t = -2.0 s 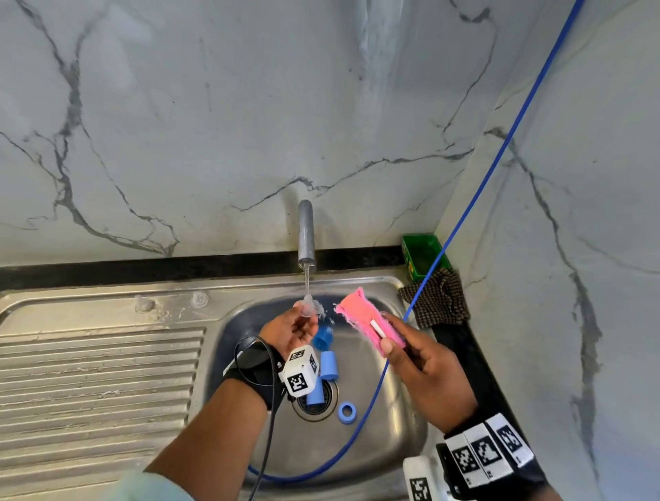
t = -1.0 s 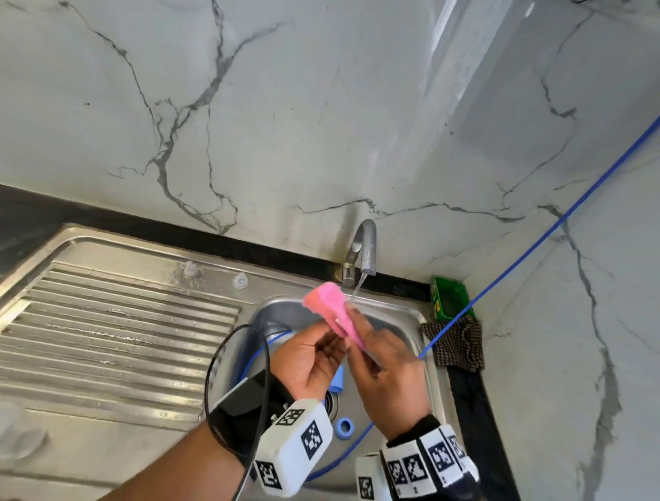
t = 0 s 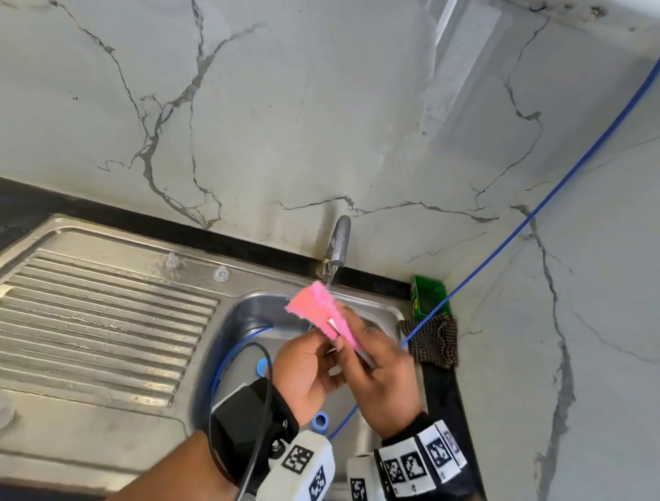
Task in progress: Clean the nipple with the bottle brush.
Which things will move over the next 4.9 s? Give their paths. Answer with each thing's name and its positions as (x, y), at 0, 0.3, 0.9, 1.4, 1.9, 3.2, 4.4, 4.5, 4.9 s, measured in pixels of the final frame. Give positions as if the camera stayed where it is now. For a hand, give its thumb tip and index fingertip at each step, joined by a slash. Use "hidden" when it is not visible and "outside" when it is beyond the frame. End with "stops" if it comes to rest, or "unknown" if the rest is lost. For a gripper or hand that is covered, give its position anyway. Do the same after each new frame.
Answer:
pink sponge bottle brush with white handle: (325, 314) (335, 315) (336, 295) (346, 294) (362, 311) (339, 320) (364, 319) (359, 319) (349, 321)
clear silicone bottle nipple: hidden (334, 335) (330, 317) (317, 315) (314, 309) (318, 331) (323, 324) (324, 328) (330, 333)
left hand: (342, 326)/(351, 328) (343, 328)/(346, 327) (335, 317)/(340, 318) (317, 315)/(326, 313) (315, 306)/(326, 305) (315, 313)/(327, 323) (326, 311)/(322, 331) (335, 321)/(328, 331) (343, 344)/(329, 324)
right hand: (343, 339)/(344, 303) (348, 341)/(355, 303) (344, 319)/(350, 285) (352, 320)/(358, 291) (369, 334)/(377, 299) (349, 343)/(346, 315) (369, 347)/(376, 318) (364, 346)/(372, 317) (355, 347)/(360, 317)

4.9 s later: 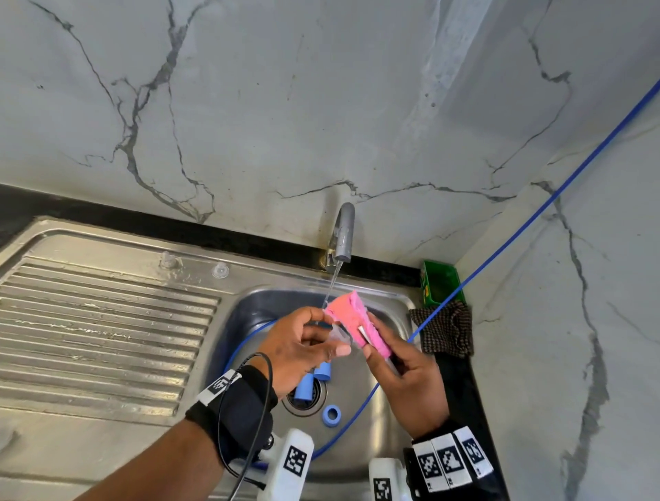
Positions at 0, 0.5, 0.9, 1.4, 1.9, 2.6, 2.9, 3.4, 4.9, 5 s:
pink sponge bottle brush with white handle: (358, 323) (346, 318) (342, 312) (320, 317) (335, 305) (331, 304) (319, 309) (312, 311) (364, 312) (365, 313)
clear silicone bottle nipple: (338, 337) (335, 330) (328, 322) (328, 325) (329, 329) (327, 330) hidden hidden (328, 296) (325, 300)
left hand: (352, 350)/(337, 326) (339, 339)/(338, 333) (326, 317)/(339, 339) (322, 327)/(321, 347) (327, 329)/(316, 348) (325, 330)/(316, 350) (322, 330)/(315, 349) (316, 328)/(311, 344) (333, 302)/(334, 290) (335, 307)/(333, 293)
right hand: (366, 351)/(370, 319) (360, 341)/(360, 309) (356, 336)/(355, 306) (344, 341)/(341, 306) (344, 332)/(342, 301) (342, 329)/(337, 304) (338, 332)/(334, 306) (332, 332)/(327, 307) (367, 327)/(366, 308) (367, 329)/(367, 310)

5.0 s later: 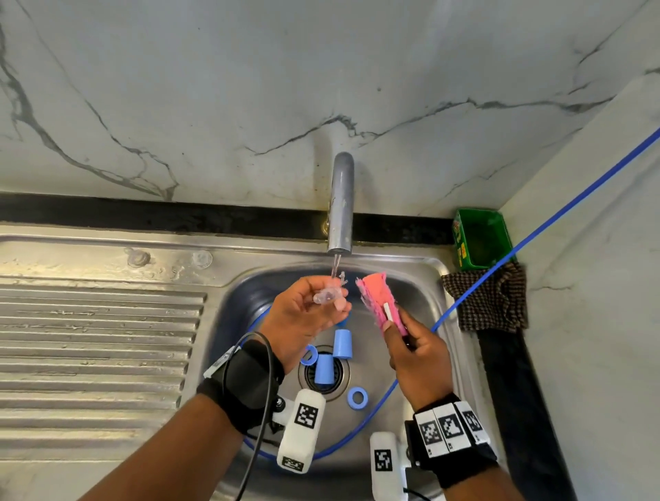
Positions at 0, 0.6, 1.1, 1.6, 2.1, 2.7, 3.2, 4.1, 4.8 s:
pink sponge bottle brush with white handle: (383, 304) (389, 314) (392, 315) (390, 315) (388, 315) (399, 338) (412, 362) (383, 342) (389, 341)
clear silicone bottle nipple: (328, 295) (345, 280) (345, 275) (336, 269) (347, 269) (330, 277) (326, 347) (199, 278) (196, 278)
left hand: (341, 304)/(338, 283) (361, 280)/(354, 278) (349, 277)/(352, 266) (345, 275)/(354, 265) (343, 267)/(358, 261) (350, 283)/(355, 269) (340, 347)/(321, 343) (202, 285)/(180, 250) (231, 305)/(212, 273)
right hand: (388, 323)/(385, 302) (393, 333)/(395, 311) (396, 335)/(398, 315) (394, 331)/(393, 316) (392, 333)/(393, 312) (405, 358)/(405, 343) (417, 387)/(417, 359) (391, 354)/(389, 346) (395, 354)/(395, 342)

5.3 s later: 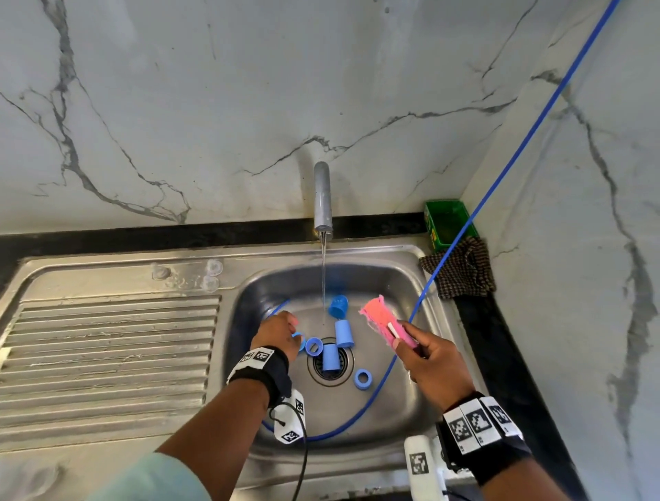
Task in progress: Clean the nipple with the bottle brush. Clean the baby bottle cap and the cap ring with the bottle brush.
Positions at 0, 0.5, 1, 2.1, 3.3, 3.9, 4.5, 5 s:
pink sponge bottle brush with white handle: (388, 323) (376, 298) (376, 287) (359, 328) (382, 330) (362, 344) (355, 342) (373, 331)
periwinkle blue bottle cap ring: (313, 347) (315, 341) (320, 308) (327, 316) (357, 305) (338, 319) (332, 325) (345, 314)
left hand: (295, 336)/(296, 325) (312, 345)/(315, 334) (324, 321)/(320, 303) (337, 336)/(336, 293) (359, 316)/(364, 298) (339, 327)/(342, 299) (327, 342)/(341, 307) (336, 303)/(345, 302)
right hand: (395, 338)/(392, 320) (384, 312)/(380, 293) (383, 300)/(380, 280) (370, 340)/(353, 301) (366, 317)/(353, 297) (351, 318)/(339, 307) (338, 326)/(333, 309) (354, 322)/(346, 301)

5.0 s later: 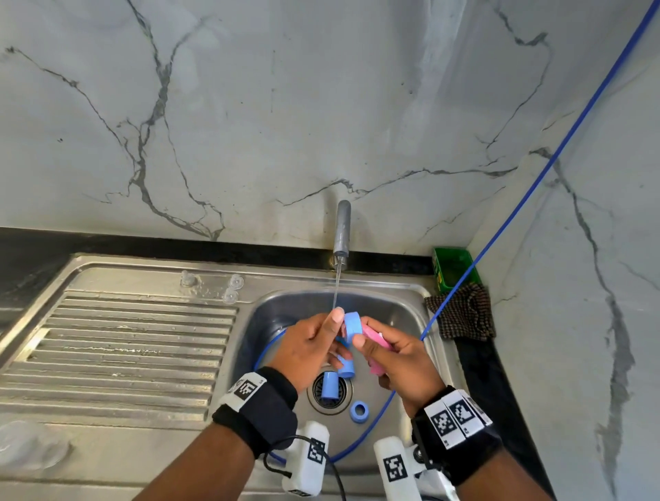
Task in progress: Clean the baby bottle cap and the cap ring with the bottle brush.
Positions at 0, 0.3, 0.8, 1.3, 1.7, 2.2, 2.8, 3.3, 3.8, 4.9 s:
pink sponge bottle brush with white handle: (375, 347) (380, 351) (367, 352) (355, 366) (364, 364) (375, 367) (343, 358) (322, 330) (337, 347) (345, 341)
periwinkle blue bottle cap ring: (353, 326) (361, 332) (346, 332) (336, 342) (341, 349) (348, 347) (320, 346) (312, 343) hidden (331, 356)
left hand: (346, 316)/(353, 320) (353, 335)/(357, 315) (339, 344)/(345, 313) (336, 359)/(342, 325) (339, 338)/(342, 344) (340, 322)/(355, 360) (311, 335)/(325, 344) (309, 349)/(317, 342) (329, 355)/(337, 346) (324, 359)/(331, 355)
right hand: (359, 337)/(355, 318) (370, 328)/(363, 319) (356, 328)/(348, 320) (350, 343)/(338, 335) (349, 360)/(345, 343) (357, 368)/(352, 339) (334, 365)/(326, 340) (322, 335)/(316, 309) (341, 353)/(331, 323) (345, 351)/(334, 321)

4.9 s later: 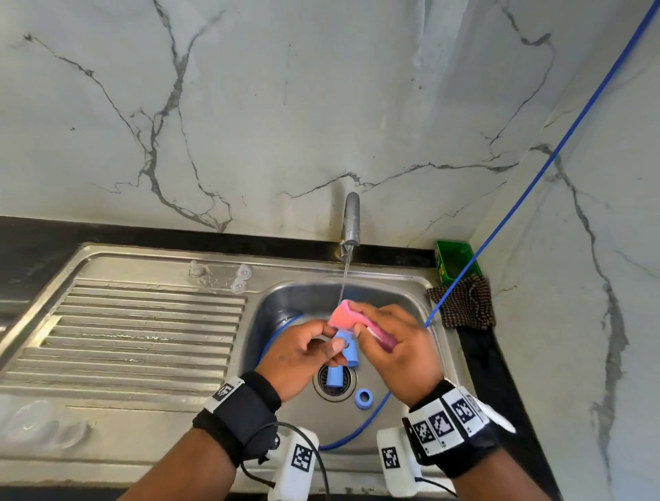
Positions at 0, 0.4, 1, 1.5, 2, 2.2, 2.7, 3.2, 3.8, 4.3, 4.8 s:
pink sponge bottle brush with white handle: (359, 323) (349, 321) (387, 325) (378, 319) (347, 318) (353, 317) (367, 331) (360, 330) (348, 322) (362, 326) (381, 326)
periwinkle blue bottle cap ring: (343, 339) (334, 336) (368, 336) (354, 335) (337, 333) (336, 329) (351, 345) (349, 347) (331, 337) (343, 339) (359, 342)
left hand: (336, 342)/(343, 338) (328, 340)/(335, 330) (369, 344)/(368, 341) (364, 338)/(365, 329) (340, 339)/(345, 332) (341, 339)/(346, 330) (354, 356)/(354, 347) (354, 353)/(358, 341) (338, 348)/(341, 334) (346, 343)/(350, 330) (364, 361)/(343, 320)
right hand: (359, 332)/(348, 304) (350, 328)/(342, 303) (386, 329)/(378, 305) (377, 325)/(370, 297) (349, 323)/(343, 297) (351, 325)/(344, 300) (367, 339)/(357, 315) (362, 336)/(348, 313) (346, 330)/(336, 304) (362, 332)/(356, 305) (380, 336)/(375, 311)

